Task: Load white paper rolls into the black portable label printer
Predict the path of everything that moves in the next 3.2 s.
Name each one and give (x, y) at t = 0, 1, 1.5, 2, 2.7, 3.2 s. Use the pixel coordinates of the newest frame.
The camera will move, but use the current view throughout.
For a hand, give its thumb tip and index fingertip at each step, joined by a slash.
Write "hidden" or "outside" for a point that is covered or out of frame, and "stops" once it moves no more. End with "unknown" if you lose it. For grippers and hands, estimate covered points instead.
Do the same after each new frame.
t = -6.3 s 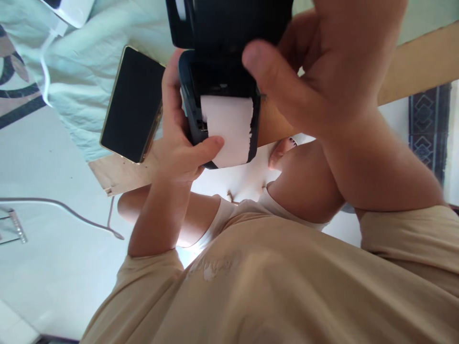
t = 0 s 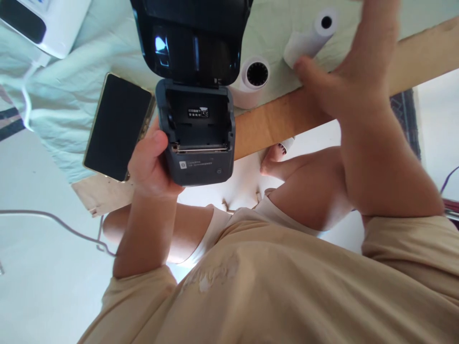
black portable label printer: (197, 119) (192, 120) (193, 120) (195, 120) (194, 121) (195, 132)
white paper roll with wide black core: (251, 84) (253, 106) (260, 112) (264, 102) (210, 106) (191, 109)
left hand: (161, 122)/(188, 108) (153, 124)/(183, 115) (153, 120)/(186, 119) (152, 121)/(179, 118) (159, 118)/(183, 113) (161, 123)/(183, 121)
right hand: (303, 68)/outside (263, 121)/(246, 86) (244, 131)/(240, 96) (245, 123)/(242, 89) (227, 124)/(169, 70) (209, 113)/(196, 110)

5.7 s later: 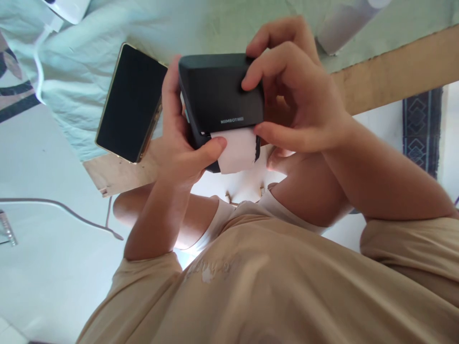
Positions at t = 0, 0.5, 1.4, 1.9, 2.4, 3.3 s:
black portable label printer: (221, 105) (222, 113) (219, 103) (221, 101) (224, 86) (227, 94)
left hand: (228, 138)/(184, 63) (216, 119)/(197, 79) (157, 71)/(206, 85) (168, 80)/(200, 86) (192, 101)/(209, 97) (183, 92)/(211, 90)
right hand: (257, 135)/(234, 89) (250, 145)/(222, 65) (242, 123)/(226, 42) (241, 131)/(231, 44) unknown

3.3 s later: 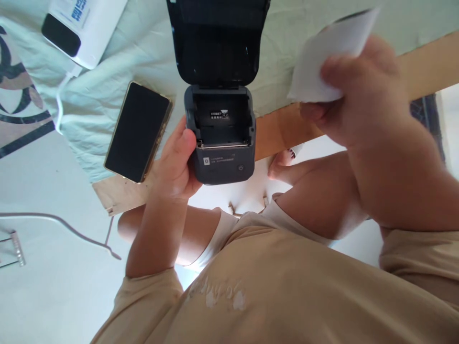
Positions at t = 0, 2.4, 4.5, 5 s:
black portable label printer: (220, 119) (219, 129) (212, 114) (213, 126)
white paper roll with narrow core: hidden (263, 102) (223, 147) hidden
white paper roll with wide black core: (334, 59) hidden (277, 90) (277, 90)
left hand: (179, 123)/(206, 116) (184, 123)/(198, 116) (219, 166)/(187, 99) (220, 174)/(188, 97)
right hand: (311, 53)/(305, 56) (250, 111)/(226, 82) (238, 104)/(220, 71) (244, 137)/(227, 120)

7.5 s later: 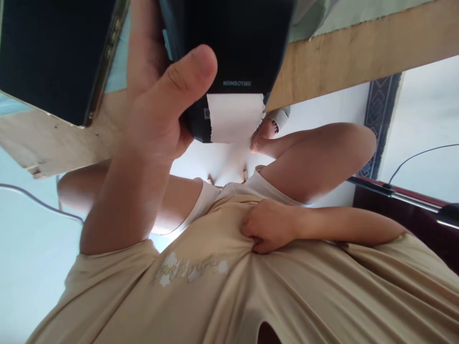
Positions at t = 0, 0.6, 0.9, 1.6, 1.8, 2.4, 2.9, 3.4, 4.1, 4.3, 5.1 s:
black portable label printer: (228, 55) (221, 56) (223, 53) (217, 46) (215, 48) (218, 41) (226, 44) (227, 38) (224, 42) (226, 37) (224, 43)
left hand: outside (174, 42)/outside outside (167, 70)/outside (165, 76)/outside (172, 63)/outside (195, 71)/outside (202, 56)/outside (196, 54)/outside (192, 51)/outside (183, 45)/outside
right hand: (253, 252)/(253, 237) (212, 274)/(205, 259) (229, 265)/(218, 253) (215, 263)/(202, 252) (221, 261)/(206, 251) (204, 266)/(192, 256) (247, 257)/(236, 251) (251, 251)/(247, 253) (232, 251)/(210, 256) (231, 250)/(210, 259) (210, 249)/(203, 238)

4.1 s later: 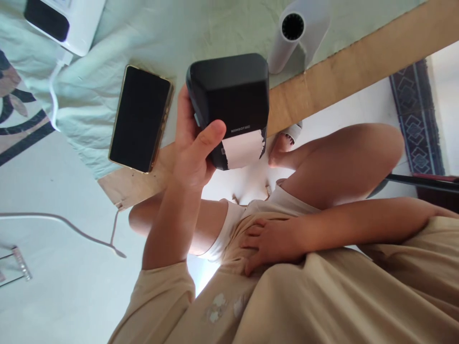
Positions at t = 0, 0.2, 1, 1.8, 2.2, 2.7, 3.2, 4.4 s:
black portable label printer: (229, 105) (230, 104) (230, 105) (228, 102) (225, 108) (222, 105) (224, 80) (227, 88)
white paper roll with narrow core: hidden hidden hidden hidden hidden hidden (231, 114) outside
left hand: (213, 121)/(200, 78) (211, 121)/(206, 85) (206, 119)/(198, 80) (195, 114)/(204, 87) (191, 103)/(193, 113) (191, 96)/(206, 100) (210, 107)/(209, 85) (211, 108)/(209, 81)
right hand: (266, 268)/(245, 274) (265, 268)/(245, 278) (244, 266)/(235, 255) (304, 155)/(277, 171) (250, 112)/(223, 103) (247, 118)/(229, 101) (256, 43)/(254, 68) outside

